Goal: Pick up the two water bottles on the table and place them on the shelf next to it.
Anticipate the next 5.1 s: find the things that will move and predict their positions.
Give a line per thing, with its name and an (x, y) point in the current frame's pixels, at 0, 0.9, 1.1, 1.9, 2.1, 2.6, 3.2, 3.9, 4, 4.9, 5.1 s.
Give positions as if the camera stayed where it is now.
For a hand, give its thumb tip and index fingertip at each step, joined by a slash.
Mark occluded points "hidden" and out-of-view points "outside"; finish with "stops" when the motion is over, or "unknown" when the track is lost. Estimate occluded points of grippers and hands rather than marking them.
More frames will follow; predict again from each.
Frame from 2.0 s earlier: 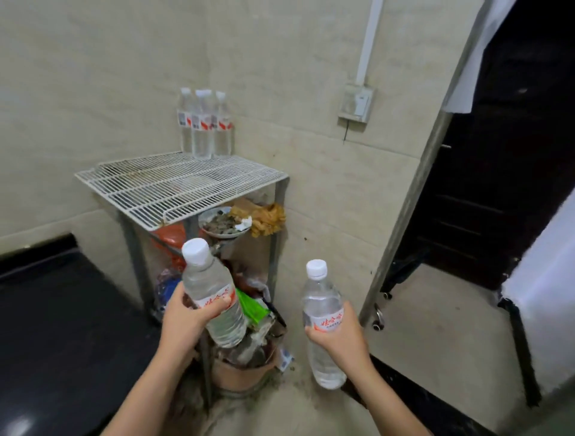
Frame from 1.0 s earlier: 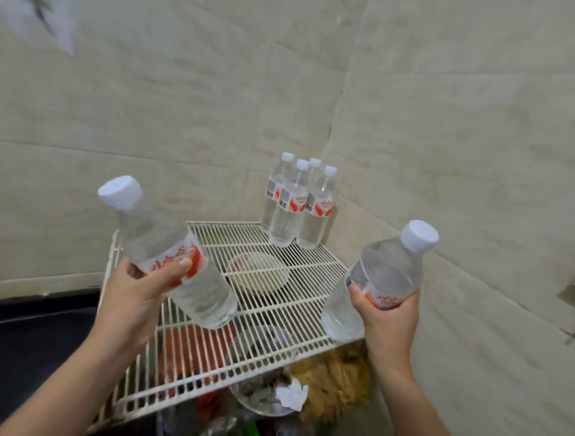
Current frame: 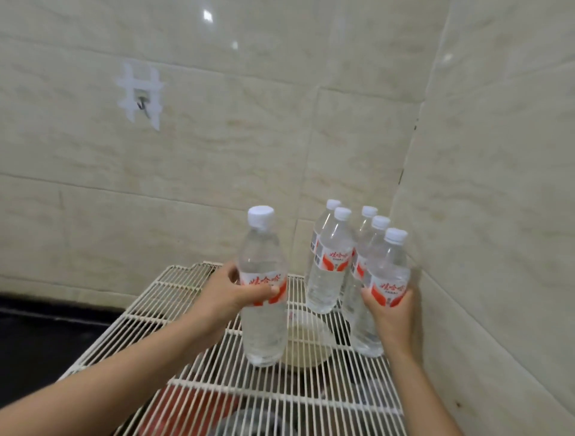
clear water bottle with red label: (263, 288) (340, 281) stops
left hand: (280, 295)/(269, 270) (347, 301)/(331, 272) (308, 314)/(294, 284) outside outside unknown
right hand: (364, 291)/(389, 281) (348, 302)/(391, 286) (378, 285)/(410, 279) outside/(26, 275) outside unknown

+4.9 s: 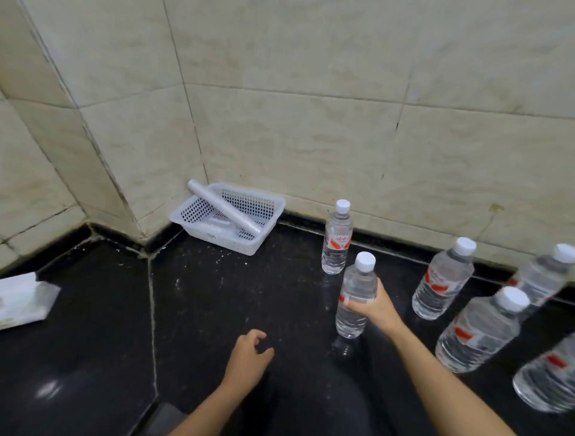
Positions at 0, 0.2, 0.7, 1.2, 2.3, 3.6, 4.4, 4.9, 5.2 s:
clear water bottle with red label: (356, 296) (360, 300) (367, 318) (364, 338) hidden hidden hidden outside outside
clear water bottle with red label: (337, 237) (337, 237) (338, 238) (335, 276) hidden hidden hidden hidden hidden
left hand: (271, 345)/(265, 334) (301, 325)/(294, 312) (352, 248)/(331, 222) (344, 291)/(342, 266) unknown
right hand: (340, 308)/(351, 286) (338, 305)/(363, 286) (345, 316)/(373, 302) (335, 328)/(372, 322) unknown

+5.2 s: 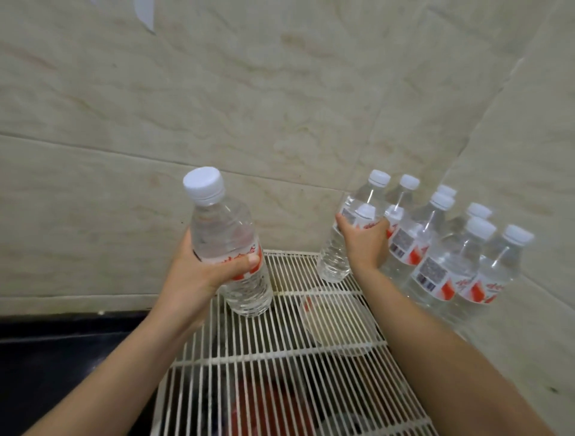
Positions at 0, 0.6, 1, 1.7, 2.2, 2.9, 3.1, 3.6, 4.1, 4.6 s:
clear water bottle with red label: (230, 245) (316, 226) stops
left hand: (256, 266)/(238, 218) (341, 234)/(325, 209) (347, 237)/(315, 213) (162, 432)/(129, 377) unknown
right hand: (338, 211)/(367, 222) (374, 292)/(415, 254) (386, 317)/(416, 286) outside/(301, 401) unknown

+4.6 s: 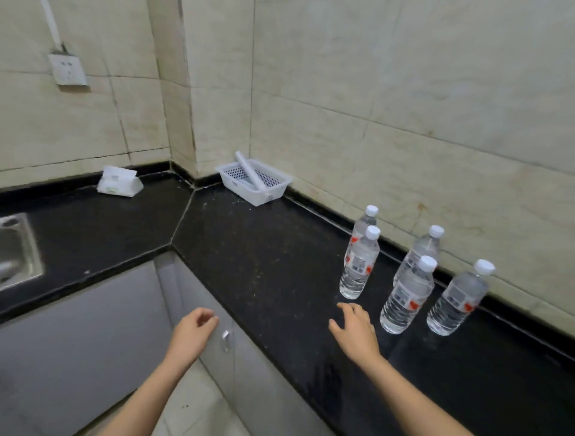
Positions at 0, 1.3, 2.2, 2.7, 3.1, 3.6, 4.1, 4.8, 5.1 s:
clear water bottle with red label: (359, 263) (362, 282) (355, 280) (345, 288) (367, 368) outside hidden hidden hidden
clear water bottle with red label: (363, 227) (363, 227) (358, 234) (323, 247) (307, 273) outside outside hidden hidden
left hand: (215, 320)/(215, 319) (315, 262)/(318, 261) (356, 251)/(369, 230) (322, 267)/(332, 253) (313, 295)/(318, 278) outside outside unknown
right hand: (331, 317)/(339, 301) (342, 276)/(367, 285) (336, 272)/(363, 277) (324, 275)/(354, 288) (344, 338)/(373, 370) outside unknown

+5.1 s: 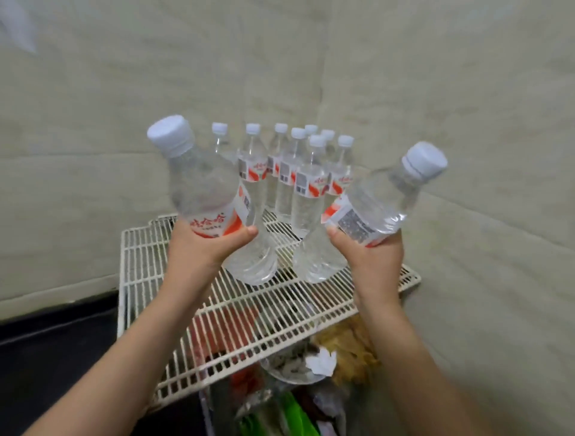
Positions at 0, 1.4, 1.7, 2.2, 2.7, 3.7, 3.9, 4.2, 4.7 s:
clear water bottle with red label: (367, 214) (265, 182) stops
clear water bottle with red label: (214, 202) (237, 188) stops
left hand: (267, 239)/(240, 195) (260, 194)/(236, 179) (265, 191)/(237, 187) (177, 261)/(144, 246) outside unknown
right hand: (323, 227)/(355, 203) (276, 215)/(285, 204) (279, 211)/(281, 208) (228, 249)/(225, 242) (46, 396)/(30, 377) unknown

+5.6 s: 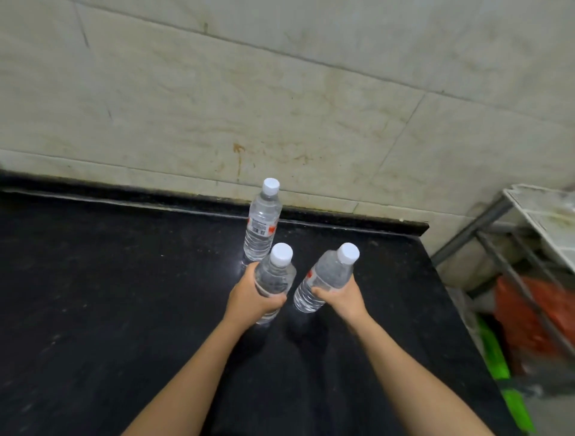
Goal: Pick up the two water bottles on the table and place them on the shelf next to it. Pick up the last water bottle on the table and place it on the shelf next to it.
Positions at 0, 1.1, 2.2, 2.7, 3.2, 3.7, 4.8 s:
clear water bottle with red label: (325, 279) outside outside outside outside outside outside
clear water bottle with red label: (272, 283) (520, 433) outside outside outside outside outside
left hand: (287, 298)/(270, 266) outside/(510, 399) outside outside outside outside outside
right hand: (306, 289)/(326, 267) outside outside outside outside outside outside

